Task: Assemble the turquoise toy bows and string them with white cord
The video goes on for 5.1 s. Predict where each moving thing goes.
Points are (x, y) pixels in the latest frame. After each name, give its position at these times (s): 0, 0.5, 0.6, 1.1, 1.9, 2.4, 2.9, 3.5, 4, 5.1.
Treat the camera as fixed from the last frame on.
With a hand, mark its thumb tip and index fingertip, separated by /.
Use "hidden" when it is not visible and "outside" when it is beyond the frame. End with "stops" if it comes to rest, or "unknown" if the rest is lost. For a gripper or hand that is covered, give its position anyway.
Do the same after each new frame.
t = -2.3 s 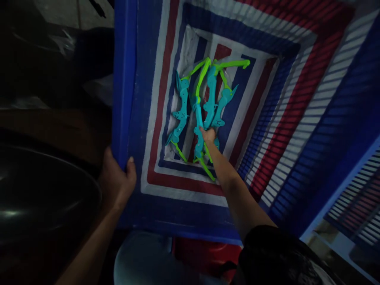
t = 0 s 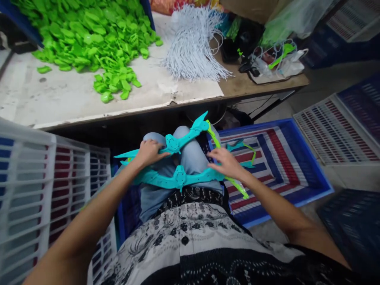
turquoise toy bow with green tips: (172, 145) (177, 140) (179, 138) (178, 134) (160, 137) (160, 135) (159, 131) (163, 129) (167, 132) (162, 141)
small green plastic cap: hidden hidden hidden hidden hidden (150, 89) (159, 111) (170, 137) (173, 140) hidden
left hand: (171, 152)/(164, 145) (212, 127)/(207, 127) (212, 128)/(208, 131) (211, 131)/(204, 133) (177, 152)/(173, 135) (171, 148)/(171, 130) (169, 139)/(168, 139) (169, 130)/(171, 135) (173, 136)/(167, 136) (167, 138)/(169, 135)
right hand: (210, 163)/(208, 152) (214, 142)/(211, 132) (217, 141)/(213, 132) (216, 139)/(212, 134) (168, 95)/(168, 97) (150, 85)/(151, 89) unknown

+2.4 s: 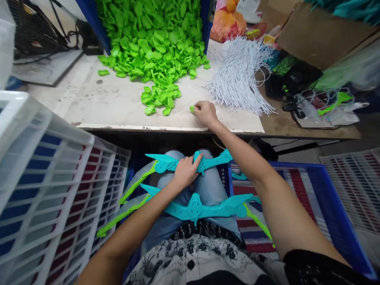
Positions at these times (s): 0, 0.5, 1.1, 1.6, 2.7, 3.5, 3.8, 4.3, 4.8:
small green plastic cap: (192, 109) (196, 133) (200, 162) (201, 165) hidden hidden hidden hidden hidden
small green plastic cap: hidden hidden hidden hidden (195, 116) (198, 166) (198, 165) (197, 167) (195, 168)
left hand: (196, 172)/(201, 154) (200, 165)/(196, 162) (203, 157)/(200, 160) (203, 162)/(196, 159) (196, 162)/(197, 157) (201, 155)/(200, 159) (202, 161)/(200, 158) (200, 163)/(200, 158) (199, 165)/(197, 161)

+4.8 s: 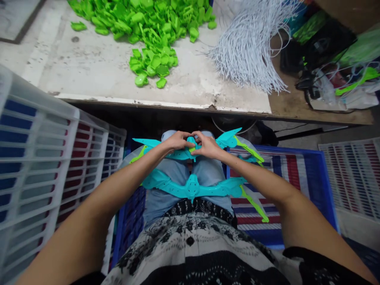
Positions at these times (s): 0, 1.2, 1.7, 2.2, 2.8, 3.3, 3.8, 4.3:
turquoise toy bow with green tips: (192, 188) (195, 194) (195, 189) (195, 185) (195, 184) (195, 184) (195, 183) (198, 183)
small green plastic cap: hidden (195, 93) (199, 176) (197, 188) (196, 192) (195, 193) hidden hidden
left hand: (197, 147)/(195, 143) (199, 207)/(195, 191) unknown
right hand: (193, 155)/(191, 137) (191, 94)/(193, 93) (200, 181)/(196, 174) (195, 192)/(196, 184) (194, 195)/(194, 183) (194, 196)/(194, 185) (192, 195)/(193, 171) (199, 126)/(193, 123)

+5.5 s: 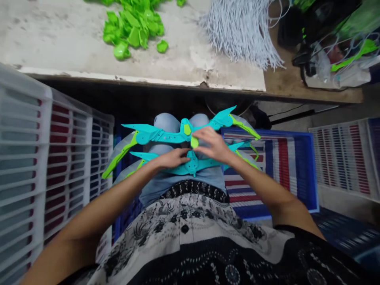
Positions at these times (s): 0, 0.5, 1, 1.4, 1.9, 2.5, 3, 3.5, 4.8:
turquoise toy bow with green tips: (186, 131) (186, 131) (186, 131) (186, 131) (185, 130) (179, 130) (182, 131) (178, 132) (178, 132)
turquoise toy bow with green tips: (191, 163) (191, 164) (190, 164) (188, 161) (179, 165) stops
small green plastic cap: (194, 142) (192, 166) (191, 164) (185, 164) (178, 163) stops
white cord: hidden hidden hidden hidden hidden hidden (263, 131) (256, 145) (196, 185)
left hand: (192, 160)/(194, 155) (192, 162)/(195, 158) (194, 166)/(192, 156) (194, 161)/(189, 157) (186, 144)/(181, 135) (183, 138)/(175, 122) (195, 142)/(192, 130) (243, 168)/(241, 168) unknown
right hand: (193, 145)/(190, 133) (190, 171)/(189, 160) (189, 170)/(191, 152) (186, 170)/(186, 151) (256, 71)/(252, 72) (261, 67)/(261, 63) (265, 167)/(263, 167) (263, 169)/(258, 168) (257, 171)/(256, 172)

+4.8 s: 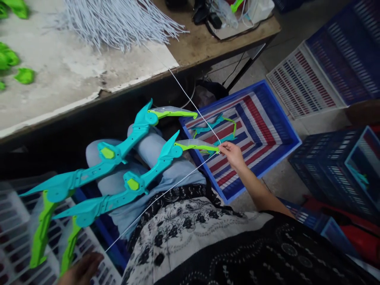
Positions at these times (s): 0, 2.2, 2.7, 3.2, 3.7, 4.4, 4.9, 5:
turquoise toy bow with green tips: (110, 156) (110, 155) (119, 145) (119, 151) (116, 153) (117, 155) (118, 157) (123, 157)
white cord: (195, 107) (115, 166) (112, 182) (39, 203) (36, 191) (37, 191) (30, 207) (51, 205)
right hand: (218, 146)/(219, 147) (190, 119)/(192, 108) (92, 172)/(73, 169) (99, 163)/(91, 156) (96, 165)/(90, 157) (74, 167)/(69, 161) outside outside

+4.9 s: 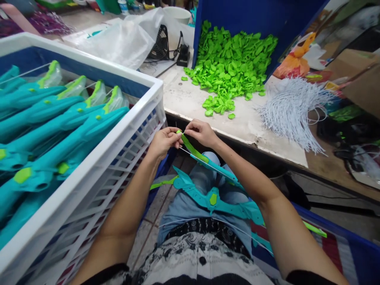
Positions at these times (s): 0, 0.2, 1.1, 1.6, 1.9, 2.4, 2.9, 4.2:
turquoise toy bow with green tips: (224, 173) (225, 175) (231, 178) (234, 179) (235, 180) (236, 180) (235, 182) (232, 185)
white cord: (214, 168) (213, 173) (254, 173) (258, 192) (259, 181) (256, 185) (261, 195) (228, 197)
left hand: (185, 134)/(181, 132) (185, 138)/(180, 136) (178, 127)/(178, 127) (181, 130)/(177, 131) (181, 133)/(181, 132) (186, 133)/(186, 132) (184, 135)/(188, 137) (170, 230)/(169, 234)
right hand: (184, 131)/(186, 133) (183, 131)/(185, 134) (180, 131)/(180, 135) (181, 131)/(177, 127) (182, 130)/(178, 130) (188, 131)/(185, 135) (188, 133)/(186, 136) (174, 191)/(166, 177)

